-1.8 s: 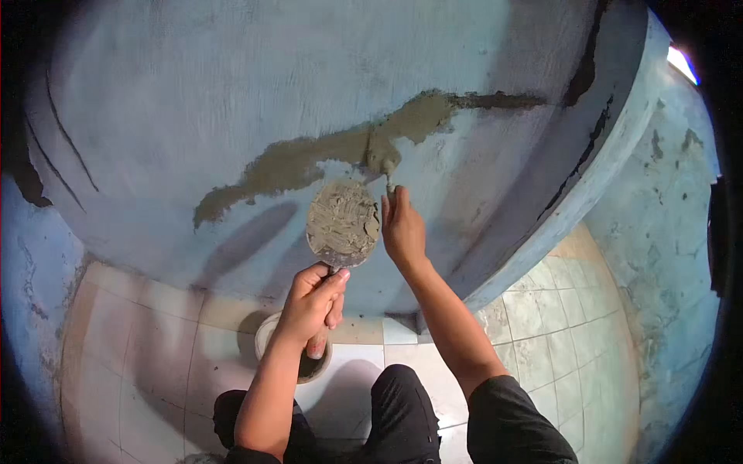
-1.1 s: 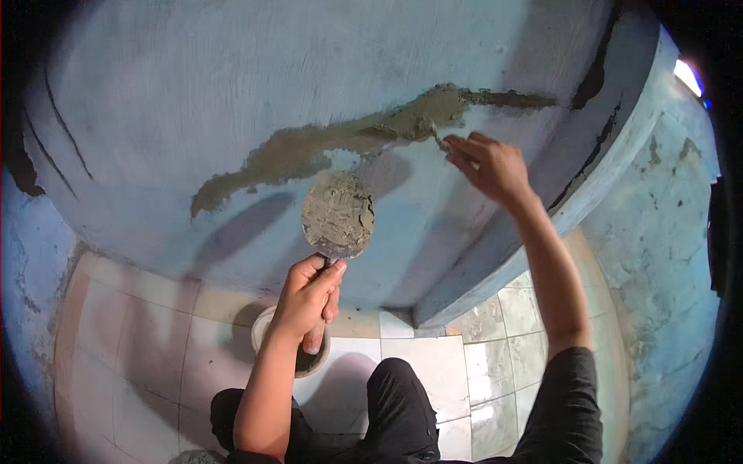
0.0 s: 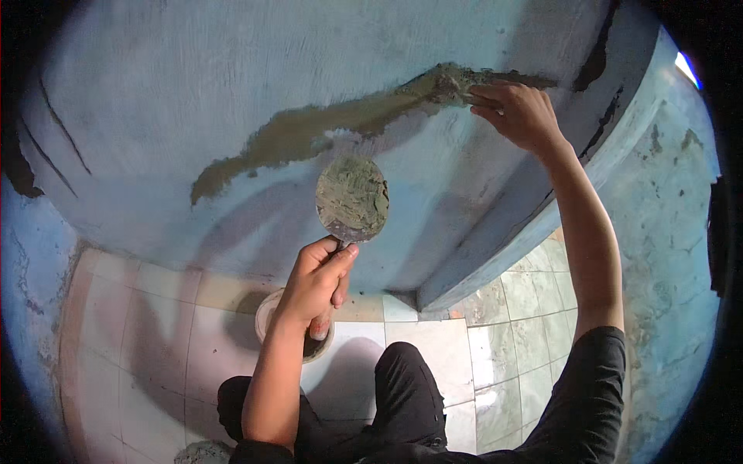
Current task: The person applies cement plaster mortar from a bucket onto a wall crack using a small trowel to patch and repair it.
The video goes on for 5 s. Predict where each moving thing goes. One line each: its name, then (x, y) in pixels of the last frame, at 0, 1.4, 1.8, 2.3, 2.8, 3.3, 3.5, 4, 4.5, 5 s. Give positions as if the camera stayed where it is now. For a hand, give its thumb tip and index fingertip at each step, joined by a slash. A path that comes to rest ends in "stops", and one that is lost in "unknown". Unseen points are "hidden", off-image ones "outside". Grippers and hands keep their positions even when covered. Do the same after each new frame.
oval-bladed trowel with wooden handle: (352, 210) (337, 204) (333, 216) (317, 208) (304, 207) (306, 205) (308, 207) (313, 208) (318, 208) (319, 207)
small pointed trowel: (450, 89) (378, 234) (375, 239) (408, 148) (395, 130) (412, 138) (425, 128) (410, 132) (408, 138) (437, 122)
left hand: (355, 248)/(340, 270) (342, 249)/(338, 261) (326, 253)/(328, 250) (323, 246)/(323, 251) (312, 245)/(311, 254) (312, 244)/(310, 250) (316, 246)/(314, 254) (319, 248)/(320, 249) stops
right hand: (475, 110)/(474, 94) (422, 246)/(421, 249) (409, 256)/(395, 273) (415, 191)/(411, 186) (386, 173)/(390, 171) (405, 182)/(415, 177) (426, 171)/(435, 165) (416, 175)/(425, 168) (416, 180)/(426, 175) (450, 162)/(460, 159)

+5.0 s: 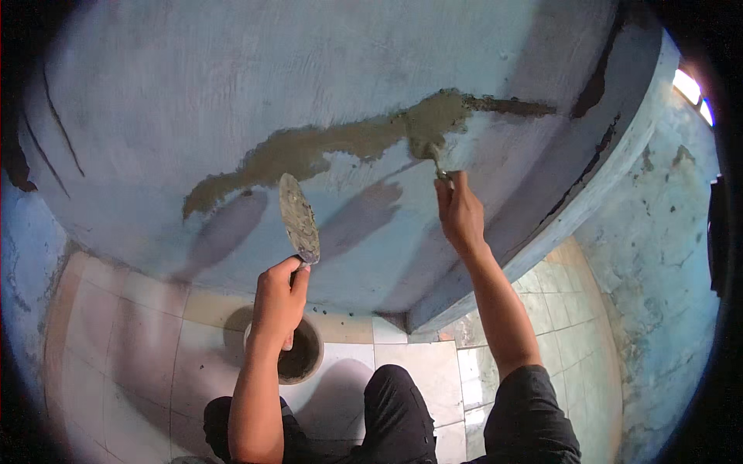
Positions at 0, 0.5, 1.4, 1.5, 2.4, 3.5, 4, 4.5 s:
small pointed trowel: (427, 143) (392, 161) (406, 147) (393, 156) (411, 145) (402, 151) (422, 151) (414, 146)
right hand: (439, 184)/(450, 181) (402, 201)/(413, 197) (412, 187)/(425, 187) (403, 194)/(416, 194) (420, 186)/(430, 183) (409, 192)/(421, 191) (424, 188)/(436, 190) (423, 185)/(436, 187)

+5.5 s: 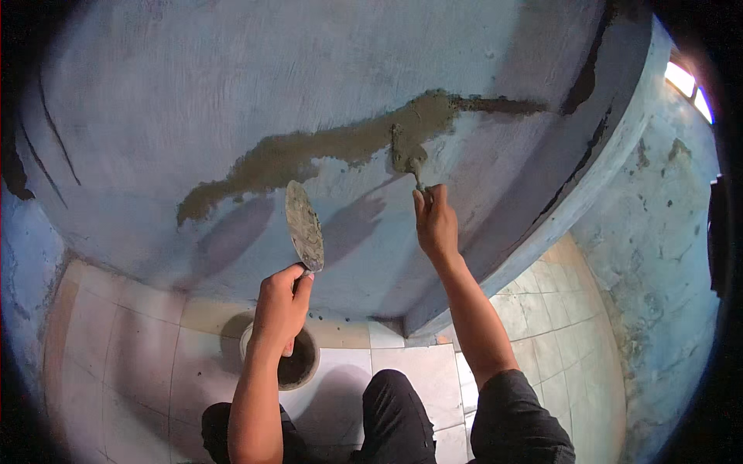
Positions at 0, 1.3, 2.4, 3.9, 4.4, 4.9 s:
small pointed trowel: (410, 155) (436, 131) (387, 166) (405, 152) (425, 144) (445, 130)
right hand: (416, 194)/(428, 193) (435, 169)/(444, 177) (398, 205)/(412, 206) (416, 189)/(429, 192) (429, 180)/(441, 187) (445, 169)/(459, 173)

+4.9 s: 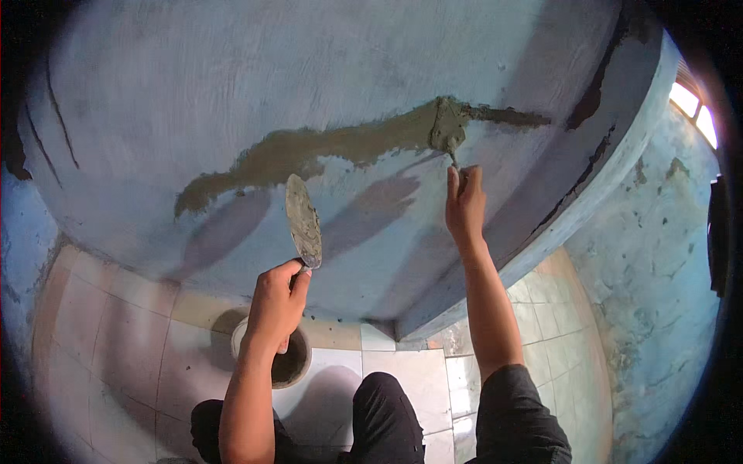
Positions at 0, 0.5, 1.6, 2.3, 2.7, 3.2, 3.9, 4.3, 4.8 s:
small pointed trowel: (447, 136) (417, 146) (390, 176) (444, 140) (398, 177) (398, 186) (437, 139) (440, 136) (428, 147)
right hand: (445, 175)/(458, 179) (423, 187)/(438, 187) (410, 207)/(424, 204) (448, 181)/(462, 184) (418, 207)/(431, 206) (420, 213)/(434, 212) (436, 180)/(450, 184) (442, 177)/(456, 182) (431, 185)/(444, 189)

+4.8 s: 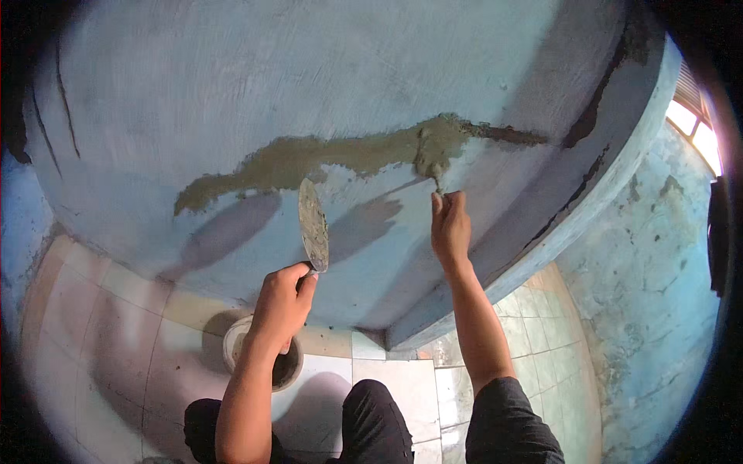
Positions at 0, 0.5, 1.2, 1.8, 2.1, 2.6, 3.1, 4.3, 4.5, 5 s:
small pointed trowel: (432, 161) (426, 164) (458, 154) (461, 152) (454, 159) (447, 151) (427, 156) (465, 139) (434, 154) (454, 143)
right hand: (432, 198)/(445, 202) (431, 200)/(443, 204) (455, 191)/(466, 197) (459, 188)/(471, 195) (450, 196)/(462, 201) (446, 188)/(461, 194) (435, 193)/(450, 195) (471, 177)/(489, 177) (457, 185)/(474, 184) (461, 181)/(477, 180)

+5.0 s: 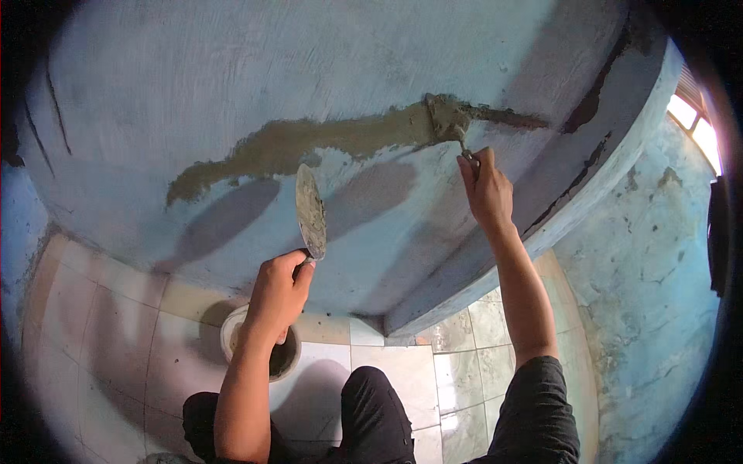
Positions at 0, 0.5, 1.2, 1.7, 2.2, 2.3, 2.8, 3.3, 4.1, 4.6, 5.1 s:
small pointed trowel: (450, 125) (428, 141) (417, 147) (410, 151) (421, 144) (420, 142) (417, 145) (403, 149) (417, 145) (414, 146) (365, 199)
left hand: (310, 262)/(307, 270) (310, 263)/(307, 269) (306, 265)/(304, 273) (306, 266)/(302, 274) (307, 266)/(305, 272) (307, 267)/(304, 275) (309, 267)/(306, 277) (308, 267)/(302, 278) (307, 268)/(302, 279) (307, 269)/(302, 279) (304, 270)/(298, 284)
right hand: (457, 164)/(474, 164) (436, 178)/(452, 181) (421, 185)/(436, 190) (416, 189)/(432, 192) (419, 183)/(436, 186) (421, 180)/(436, 184) (420, 184)/(437, 186) (414, 186)/(429, 189) (421, 182)/(438, 187) (414, 185)/(430, 189) (377, 233)/(391, 234)

